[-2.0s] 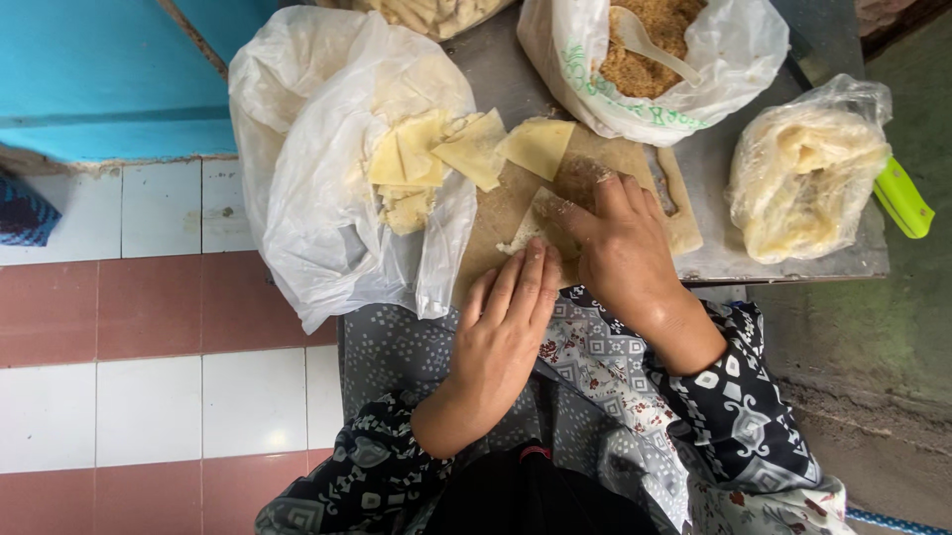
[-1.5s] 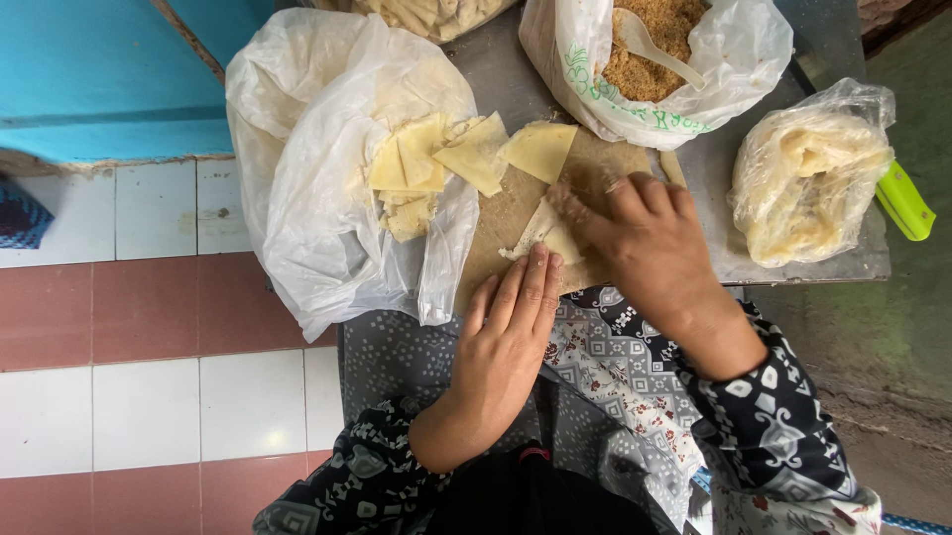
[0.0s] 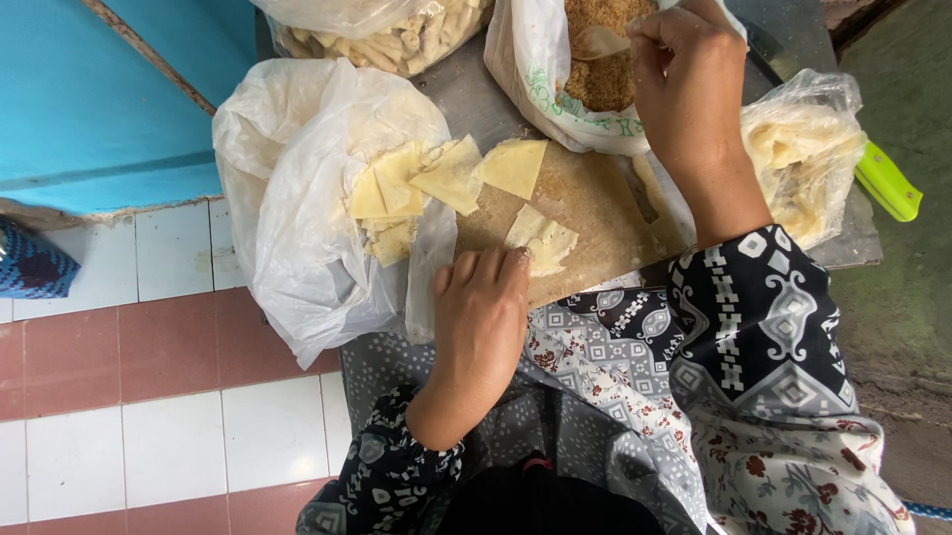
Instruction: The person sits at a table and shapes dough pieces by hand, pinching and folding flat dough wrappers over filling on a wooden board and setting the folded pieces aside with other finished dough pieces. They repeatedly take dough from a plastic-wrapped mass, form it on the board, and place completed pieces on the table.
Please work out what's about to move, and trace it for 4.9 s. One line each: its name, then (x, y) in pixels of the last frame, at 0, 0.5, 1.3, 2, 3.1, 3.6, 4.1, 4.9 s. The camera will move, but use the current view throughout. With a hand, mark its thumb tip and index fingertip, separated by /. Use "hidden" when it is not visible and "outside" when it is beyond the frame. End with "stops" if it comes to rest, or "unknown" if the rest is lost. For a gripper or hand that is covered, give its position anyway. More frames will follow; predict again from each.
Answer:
white plastic spoon: (613, 43) (618, 37) (631, 50) (574, 248) (610, 42) (622, 73) stops
left hand: (519, 292)/(517, 265) (524, 274)/(528, 252) (472, 263)/(468, 249) (509, 265)/(499, 261) (529, 256)/(519, 241) (535, 264)/(517, 254) (537, 263)/(521, 239) (538, 282)/(525, 251)
right hand: (647, 40)/(641, 38) (657, 30)/(645, 25) (680, 45)/(673, 41) (632, 271)/(627, 258) (638, 57)/(653, 39) (567, 243)/(581, 227) (557, 238)/(556, 211) (557, 250)/(564, 240)

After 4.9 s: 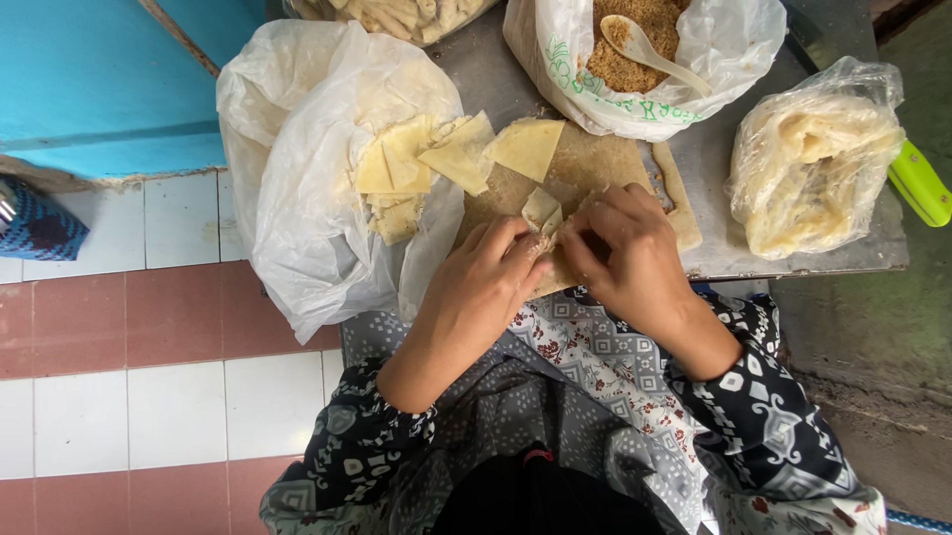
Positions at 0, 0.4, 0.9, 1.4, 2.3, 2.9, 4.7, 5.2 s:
left hand: (545, 270)/(534, 237) (536, 226)/(524, 222) (530, 244)/(522, 231) (524, 259)/(518, 241) (532, 237)/(520, 218) (523, 242)/(522, 216) (303, 124)/(247, 80) (310, 136)/(266, 104)
right hand: (567, 238)/(574, 228) (563, 243)/(563, 226) (557, 245)/(557, 222) (548, 260)/(544, 234) (544, 249)/(544, 224) (542, 243)/(546, 195) (556, 208)/(562, 133) unknown

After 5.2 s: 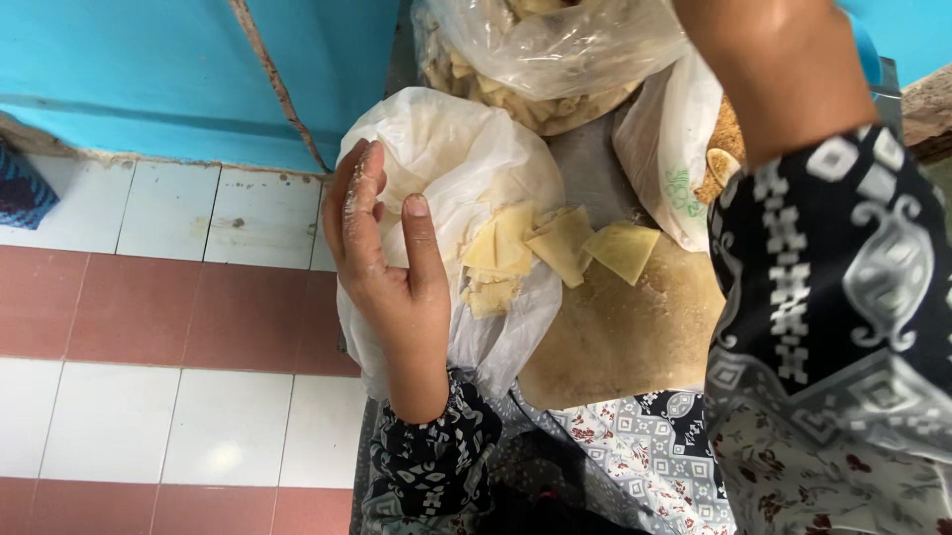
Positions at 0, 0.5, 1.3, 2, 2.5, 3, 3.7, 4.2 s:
pale yellow dough wrapper: hidden hidden (526, 220) (688, 247) (599, 299) (582, 260) (595, 327) (590, 323)
small stack of dough wrappers: (498, 241) (498, 241) (505, 268) (520, 256) (505, 263) stops
left hand: (416, 200)/(384, 163) (391, 208)/(373, 208) (518, 244)/(505, 211) (483, 229)/(478, 181) (598, 314)/(611, 312) (582, 277)/(585, 266) (571, 337)/(559, 312) (576, 309)/(570, 308)

